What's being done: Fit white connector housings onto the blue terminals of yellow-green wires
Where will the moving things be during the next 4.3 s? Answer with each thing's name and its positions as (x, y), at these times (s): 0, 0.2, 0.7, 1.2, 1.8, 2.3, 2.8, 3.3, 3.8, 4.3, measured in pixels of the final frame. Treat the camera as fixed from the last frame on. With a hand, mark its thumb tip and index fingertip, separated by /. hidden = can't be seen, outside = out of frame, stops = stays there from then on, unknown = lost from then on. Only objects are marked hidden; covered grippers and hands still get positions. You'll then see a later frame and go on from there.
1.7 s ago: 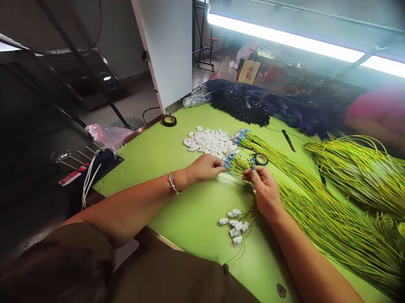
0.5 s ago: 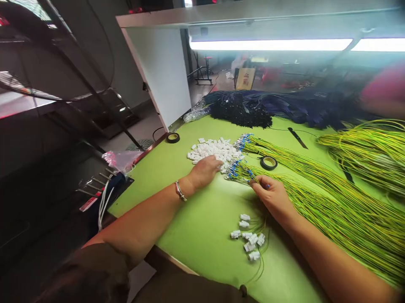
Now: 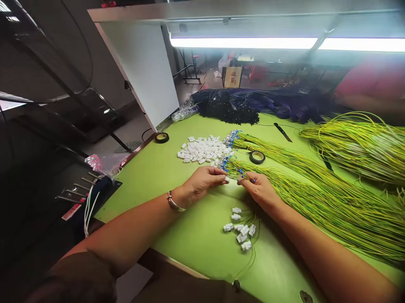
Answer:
white connector housing: (227, 179) (229, 180) (232, 180) (230, 178) (236, 178) (234, 179) (235, 181) (234, 180) (234, 181) (245, 223)
left hand: (229, 177)/(227, 175) (231, 180)/(228, 176) (235, 182)/(229, 181) (233, 181)/(226, 181) (235, 181)/(232, 177) (234, 180)/(230, 178) (236, 183)/(231, 180) (234, 182)/(230, 180) (235, 183)/(229, 181) (237, 215)/(247, 222)
right hand: (239, 179)/(245, 187) (239, 182)/(245, 189) (239, 181)/(241, 188) (237, 179)/(244, 186) (239, 180)/(244, 186) (238, 180)/(242, 186) (236, 183)/(245, 189) (235, 184)/(244, 190) (235, 182)/(245, 189) (241, 174)/(242, 173)

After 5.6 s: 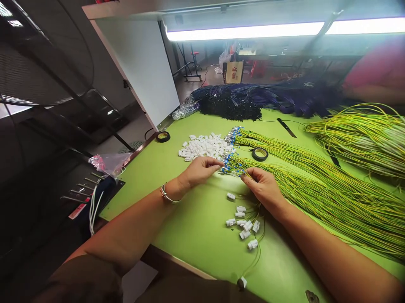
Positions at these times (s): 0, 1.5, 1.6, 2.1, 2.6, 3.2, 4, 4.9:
small bunch of yellow-green wires with blue terminals: (247, 175) (243, 180) (246, 175) (247, 175) (248, 178) (246, 181) (241, 187) (262, 176)
white connector housing: (221, 167) (234, 179) (236, 182) (231, 195) (231, 195) (231, 195) (231, 195) hidden
white connector housing: hidden hidden hidden (209, 160) (220, 164) (228, 177) (232, 181) (248, 187)
left hand: (221, 168)/(224, 166) (235, 179)/(231, 177) (238, 186)/(235, 185) (210, 161)/(214, 161) (220, 165)/(224, 163) (232, 173)/(231, 177) (237, 176)/(233, 181) (246, 188)/(252, 186)
right hand: (242, 176)/(244, 180) (234, 181)/(242, 186) (239, 175)/(243, 181) (242, 176)/(242, 175) (238, 178)/(238, 182) (239, 180)/(239, 183) (237, 184)/(236, 186) (253, 162)/(255, 166)

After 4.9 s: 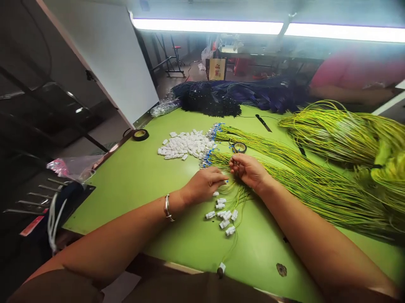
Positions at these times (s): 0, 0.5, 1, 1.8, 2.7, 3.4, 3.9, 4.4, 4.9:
small bunch of yellow-green wires with blue terminals: (237, 168) (220, 169) (211, 172) (228, 168) (228, 169) (226, 172) stops
white connector housing: hidden hidden hidden (185, 155) (191, 157) (209, 172) (214, 175) (215, 170) (212, 174)
right hand: (229, 156)/(231, 160) (217, 173)/(216, 172) (214, 174)/(212, 171) (217, 168)/(221, 172) (217, 171)/(220, 174) (219, 174)/(221, 177) (218, 175)/(219, 176) (217, 172)/(222, 173) (217, 174)/(220, 177)

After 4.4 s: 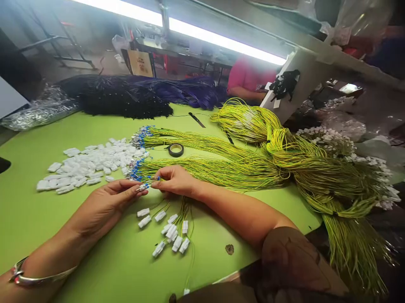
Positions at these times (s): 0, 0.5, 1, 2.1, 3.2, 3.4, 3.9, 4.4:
small bunch of yellow-green wires with blue terminals: (157, 181) (156, 183) (154, 178) (156, 181) (154, 189) (154, 188) (152, 192) (151, 179)
white connector housing: (143, 187) (140, 193) (158, 219) hidden hidden hidden hidden hidden
white connector housing: hidden hidden hidden (124, 195) (131, 195) (130, 194) (133, 196) (135, 222)
left hand: (143, 190)/(139, 185) (142, 190)/(139, 190) (157, 215)/(160, 213) (132, 192)/(134, 188) (136, 190)/(137, 190) (135, 188)/(134, 189) (140, 190)/(140, 191) (147, 217)/(150, 214)
right hand: (145, 188)/(155, 186) (148, 189)/(154, 191) (145, 186)/(153, 182) (146, 185)/(156, 187) (146, 193)/(149, 197) (146, 192)/(148, 195) (145, 195)/(151, 198) (142, 187)/(151, 187)

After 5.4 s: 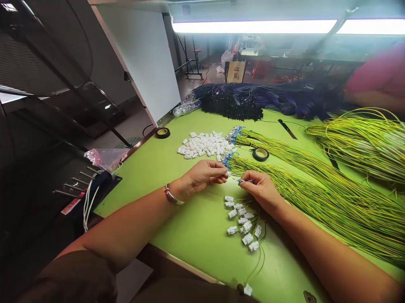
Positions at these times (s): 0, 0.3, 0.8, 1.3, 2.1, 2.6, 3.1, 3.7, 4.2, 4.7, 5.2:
small bunch of yellow-green wires with blue terminals: (245, 182) (245, 184) (245, 184) (245, 181) (246, 174) (244, 179) (244, 182) (245, 183) (244, 182) (242, 183) (247, 174)
white connector housing: (228, 173) (230, 177) (234, 180) (234, 179) (237, 215) (229, 198) (229, 198) (229, 198) (229, 198) (229, 198) hidden
white connector housing: hidden hidden hidden hidden hidden (191, 155) (229, 174) (231, 179) (236, 181) (235, 181) (229, 200)
left hand: (230, 171)/(227, 173) (232, 173)/(230, 175) (234, 177)/(230, 180) (235, 176)/(231, 178) (242, 213)/(243, 212) (190, 160)/(192, 157) (230, 173)/(227, 170) (233, 180)/(230, 175) (236, 184)/(234, 179) (236, 183)/(232, 179) (210, 161)/(213, 161)
right hand: (240, 183)/(242, 187) (240, 185)/(242, 189) (242, 186)/(241, 190) (238, 182)/(241, 181) (241, 176)/(243, 178) (238, 181)/(241, 181) (238, 181)/(242, 187) (243, 184)/(243, 189) (239, 183)/(241, 189) (239, 185)/(243, 190) (246, 173)/(243, 172)

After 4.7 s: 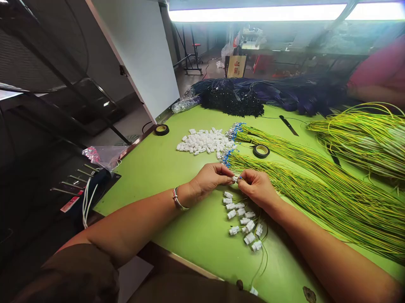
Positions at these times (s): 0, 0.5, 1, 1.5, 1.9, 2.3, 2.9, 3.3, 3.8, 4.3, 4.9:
small bunch of yellow-green wires with blue terminals: (242, 180) (247, 171) (244, 177) (243, 180) (243, 180) (243, 183) (241, 182) (241, 183) (241, 184) (255, 214) (255, 214)
white connector housing: (235, 178) (229, 197) (229, 197) (229, 197) (229, 197) (229, 197) (229, 197) (229, 197) (229, 197) hidden hidden
white connector housing: hidden hidden (200, 148) (231, 175) (232, 174) (235, 180) (236, 178) (236, 181) (236, 180) (244, 227) hidden
left hand: (237, 181)/(233, 176) (209, 158)/(213, 158) (201, 150)/(204, 148) (233, 174)/(229, 171) (236, 176)/(231, 172) (238, 181)/(234, 178) (239, 180)/(233, 176) (241, 184)/(234, 180) (239, 181)/(233, 178) (242, 227)/(245, 229) (226, 184)/(224, 177)
right hand: (240, 182)/(243, 187) (246, 170)/(243, 169) (240, 175)/(241, 178) (241, 181)/(242, 187) (243, 182)/(243, 189) (242, 185)/(247, 191) (239, 186)/(240, 191) (241, 185)/(241, 190) (240, 186)/(242, 191) (243, 175)/(239, 167) (233, 182)/(234, 176)

